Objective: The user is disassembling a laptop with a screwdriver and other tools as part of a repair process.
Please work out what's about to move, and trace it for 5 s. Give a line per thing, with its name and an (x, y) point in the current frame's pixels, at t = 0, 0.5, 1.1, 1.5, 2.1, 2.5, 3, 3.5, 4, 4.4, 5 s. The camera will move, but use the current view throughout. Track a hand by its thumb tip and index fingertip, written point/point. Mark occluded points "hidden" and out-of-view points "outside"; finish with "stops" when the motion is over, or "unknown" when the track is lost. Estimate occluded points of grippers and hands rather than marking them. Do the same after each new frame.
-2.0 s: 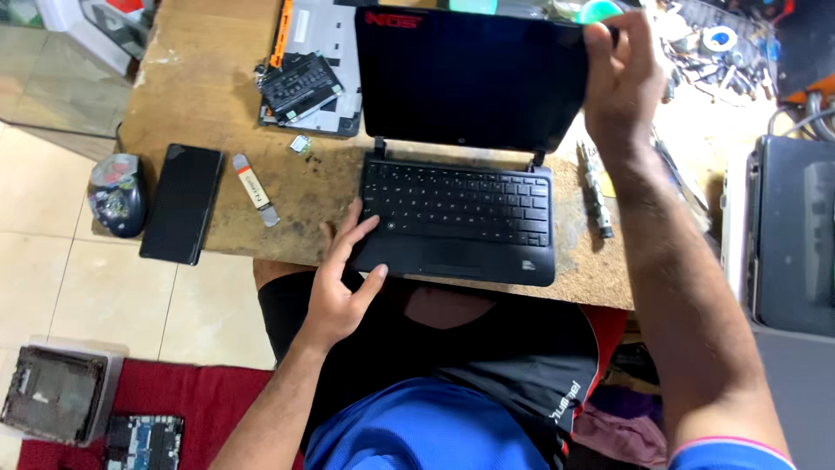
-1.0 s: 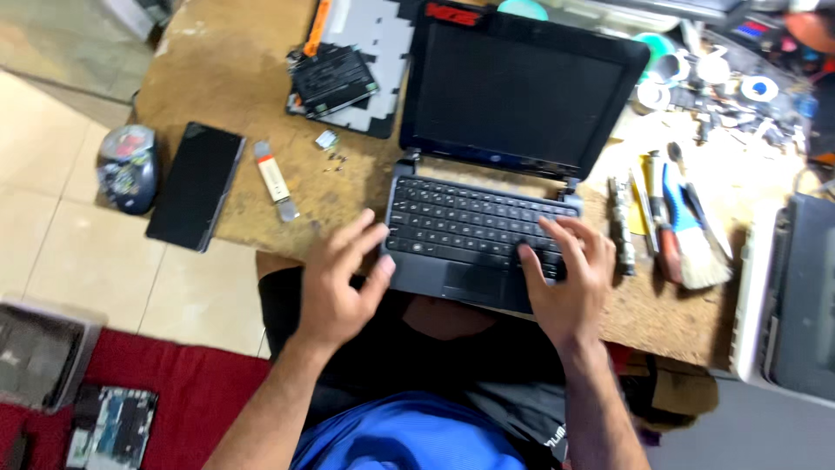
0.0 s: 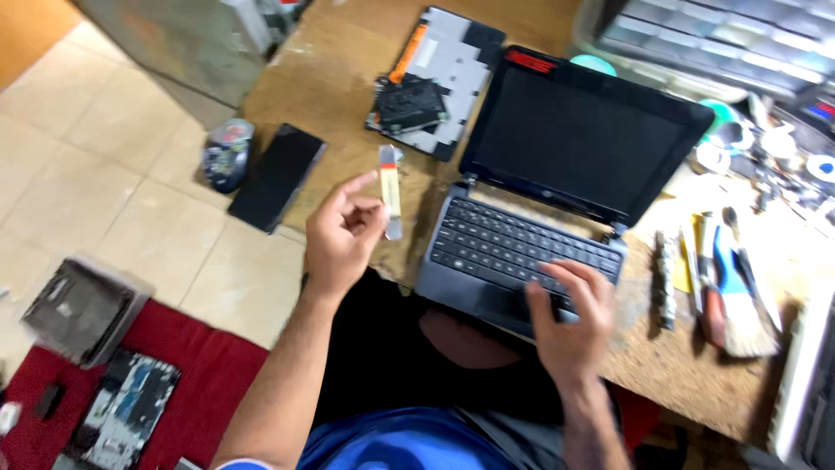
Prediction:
flat metal pry tool: (390, 192) (560, 245) hidden hidden (477, 192) hidden hidden hidden (628, 343) (602, 338) (569, 330)
black laptop keyboard: (522, 253) (522, 253) (522, 253) (522, 253) (522, 253) (531, 265) (529, 264) (530, 265) (535, 295) (531, 308) (564, 252)
left hand: (385, 207)/(375, 175) (494, 254)/(499, 235) (468, 222)/(469, 211) (469, 219)/(468, 212) (468, 219)/(463, 198) (504, 250)/(495, 211) (535, 318)/(529, 219) (523, 322)/(533, 230) (495, 282)/(503, 270) (470, 282)/(482, 279) (516, 220)/(513, 205)
right hand: (535, 280)/(542, 267) (552, 252)/(542, 249) (494, 206)/(501, 207) (492, 201)/(497, 210) (495, 201)/(490, 203) (532, 216)/(530, 220) (568, 239)/(570, 241) (574, 242)/(576, 247) (580, 330)/(590, 317) (572, 356)/(600, 320) (560, 318)/(561, 310)

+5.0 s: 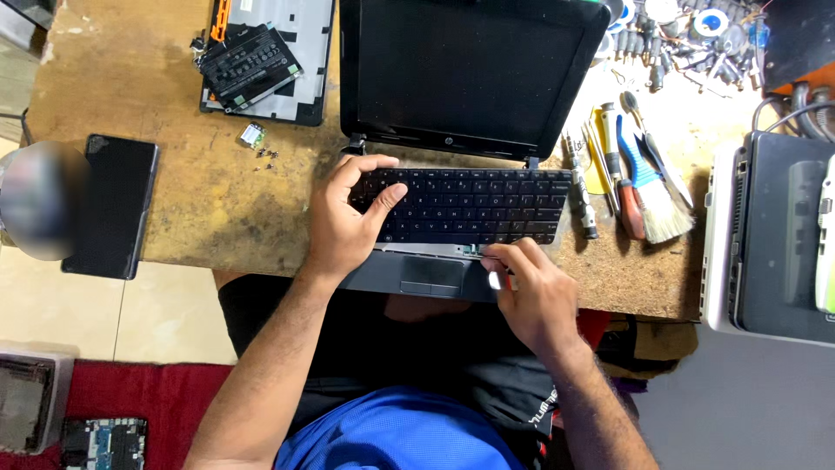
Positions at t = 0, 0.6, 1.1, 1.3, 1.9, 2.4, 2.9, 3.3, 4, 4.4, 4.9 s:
flat metal pry tool: (496, 277) (501, 277) (496, 293) (494, 290) (529, 257) (557, 231) stops
black laptop keyboard: (459, 206) (458, 208) (210, 42) (199, 10) (212, 51) stops
precision screwdriver: (581, 187) (581, 187) (581, 187) (581, 187) (581, 187) (581, 166) (604, 251) (584, 256) (578, 255) (556, 254) (555, 254)
left hand: (403, 181)/(395, 164) (386, 191)/(382, 173) (162, 84)/(143, 78) (141, 41)/(134, 28) (397, 214)/(389, 179) (411, 246)/(433, 197) (523, 253)/(533, 222) (520, 258)/(534, 239) (521, 257)/(528, 240) (520, 258)/(531, 228) (519, 258)/(527, 227)
right hand: (486, 265)/(485, 256) (514, 278)/(483, 250) (453, 309)/(471, 256) (457, 296)/(469, 251) (553, 238)/(597, 191) (583, 178)/(593, 172) (591, 259)/(613, 251) (578, 257)/(599, 260) (565, 253)/(579, 249) (552, 267)/(560, 240) (560, 252)/(566, 237)

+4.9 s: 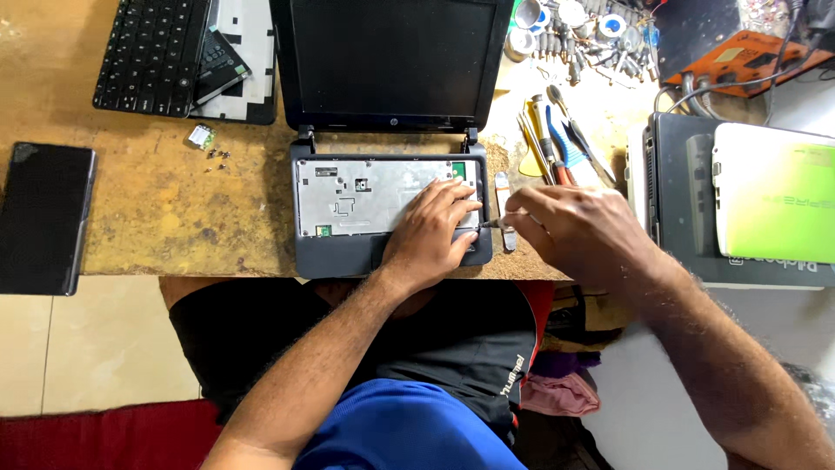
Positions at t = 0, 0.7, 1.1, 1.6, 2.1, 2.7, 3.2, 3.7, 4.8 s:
precision screwdriver: (506, 222) (516, 214) (524, 211) (525, 185) (502, 188) (501, 184) (503, 183) (508, 180) (479, 158)
left hand: (475, 236)/(479, 207) (476, 233)/(480, 211) (482, 230)/(481, 213) (460, 197)/(461, 206) (419, 182)/(415, 183) (172, 170)/(162, 151) (438, 184)/(442, 170) (436, 186)/(442, 179) (427, 172)/(417, 207)
right hand: (510, 218)/(514, 207) (514, 224)/(513, 212) (524, 223)/(521, 215) (528, 187)/(533, 189) (527, 189)/(511, 190) (502, 208)/(510, 151) (508, 184)/(516, 166) (515, 182)/(514, 173) (495, 156)/(494, 151)

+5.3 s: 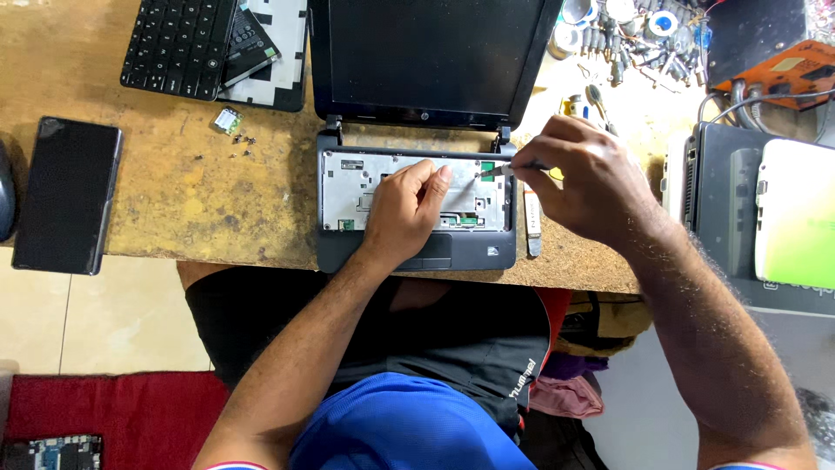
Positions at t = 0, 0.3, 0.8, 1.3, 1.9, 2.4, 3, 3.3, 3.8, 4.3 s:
precision screwdriver: (514, 168) (504, 171) (508, 153) (512, 157) (517, 160) (514, 163) (523, 148) (521, 149) (506, 145) (494, 122)
left hand: (444, 168)/(436, 203) (446, 173)/(437, 192) (195, 163)/(192, 158) (185, 155)/(173, 133) (430, 168)/(432, 151) (437, 175)/(440, 165) (429, 163)/(427, 179) (424, 162)/(417, 189) (405, 157)/(408, 189) (182, 159)/(179, 154)
right hand: (521, 170)/(519, 169) (509, 170)/(523, 180) (488, 178)/(489, 125) (503, 180)/(511, 138) (526, 168)/(503, 152) (516, 172)/(509, 166) (521, 146)/(517, 142) (524, 149)/(521, 143) (508, 145)/(498, 138) (484, 128)/(486, 131)

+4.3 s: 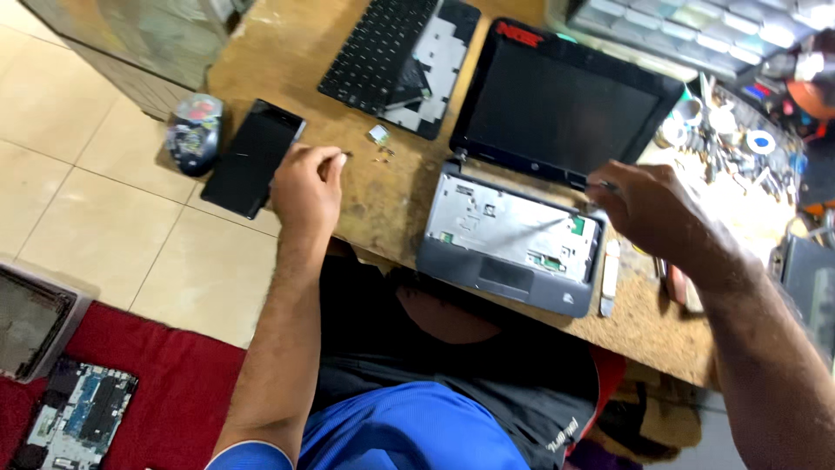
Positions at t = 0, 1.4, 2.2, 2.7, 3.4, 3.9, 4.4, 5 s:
precision screwdriver: (603, 187) (612, 206) (596, 206) (547, 184) (539, 185) (519, 187) (519, 185) (530, 185)
left hand: (340, 156)/(338, 152) (506, 201)/(507, 200) (504, 203)/(508, 197) (463, 178)/(469, 199) (449, 174)/(460, 182) (373, 157)/(377, 157) (346, 160)/(338, 154) (483, 224)/(485, 216)
right hand: (593, 189)/(592, 192) (611, 217)/(606, 199) (609, 215)/(604, 198) (554, 185)/(556, 179) (538, 181)/(540, 182) (527, 191)/(524, 181) (531, 182)/(532, 175) (544, 184)/(543, 179)

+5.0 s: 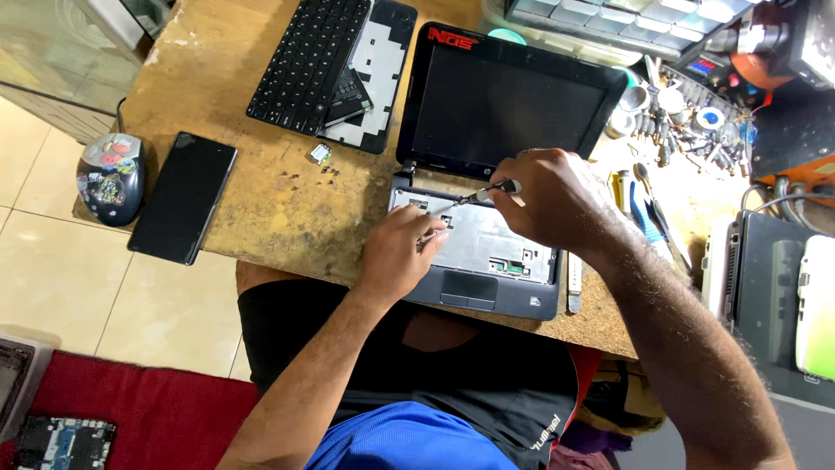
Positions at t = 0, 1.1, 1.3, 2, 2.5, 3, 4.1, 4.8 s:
precision screwdriver: (480, 195) (465, 199) (470, 204) (470, 202) (489, 212) (529, 242) (536, 243) (466, 202)
left hand: (440, 236)/(442, 228) (411, 208)/(413, 202) (414, 212)/(416, 206) (424, 215)/(424, 209) (443, 225)/(441, 215) (344, 182)/(353, 182) (389, 232)/(393, 223) (411, 245)/(409, 232)
right hand: (494, 193)/(493, 186) (493, 203)/(458, 178) (479, 201)/(468, 181) (497, 199)/(473, 196) (502, 219)/(496, 209) (541, 242)/(545, 241) (541, 250)/(555, 246) (477, 201)/(509, 169)

